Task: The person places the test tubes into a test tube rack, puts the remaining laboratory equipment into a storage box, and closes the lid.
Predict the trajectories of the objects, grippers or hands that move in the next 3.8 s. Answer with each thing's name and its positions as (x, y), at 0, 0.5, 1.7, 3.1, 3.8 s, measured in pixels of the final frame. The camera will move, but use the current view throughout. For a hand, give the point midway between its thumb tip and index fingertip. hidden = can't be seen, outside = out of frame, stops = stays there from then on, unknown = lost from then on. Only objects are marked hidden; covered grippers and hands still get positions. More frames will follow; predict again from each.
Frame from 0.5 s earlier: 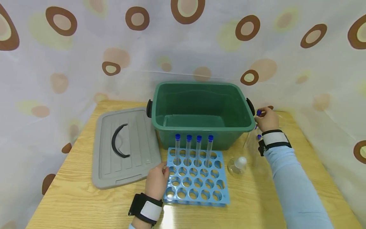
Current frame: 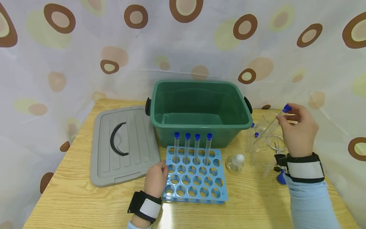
clear test tube with blue cap: (271, 126) (235, 149) (222, 153) (221, 155) (219, 154)
right hand: (281, 109) (245, 131) (227, 142) (225, 145) (247, 132)

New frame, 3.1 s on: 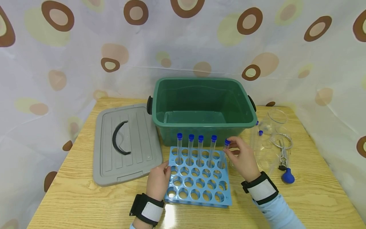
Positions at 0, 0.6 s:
right hand: (228, 144) (251, 131)

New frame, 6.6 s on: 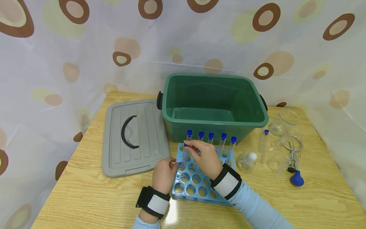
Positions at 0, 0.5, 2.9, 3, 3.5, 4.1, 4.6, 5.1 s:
clear test tube with blue cap: (264, 147) (264, 147) hidden hidden hidden (266, 131) (291, 124) (315, 147)

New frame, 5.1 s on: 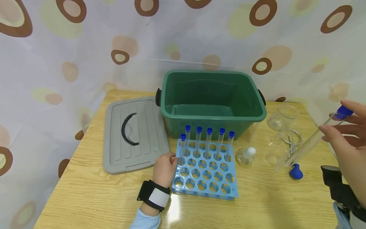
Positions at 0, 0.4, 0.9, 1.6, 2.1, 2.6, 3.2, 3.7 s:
clear test tube with blue cap: (313, 140) (246, 147) (205, 155) (197, 152) stops
right hand: (326, 113) (253, 130) (212, 140) (200, 139) stops

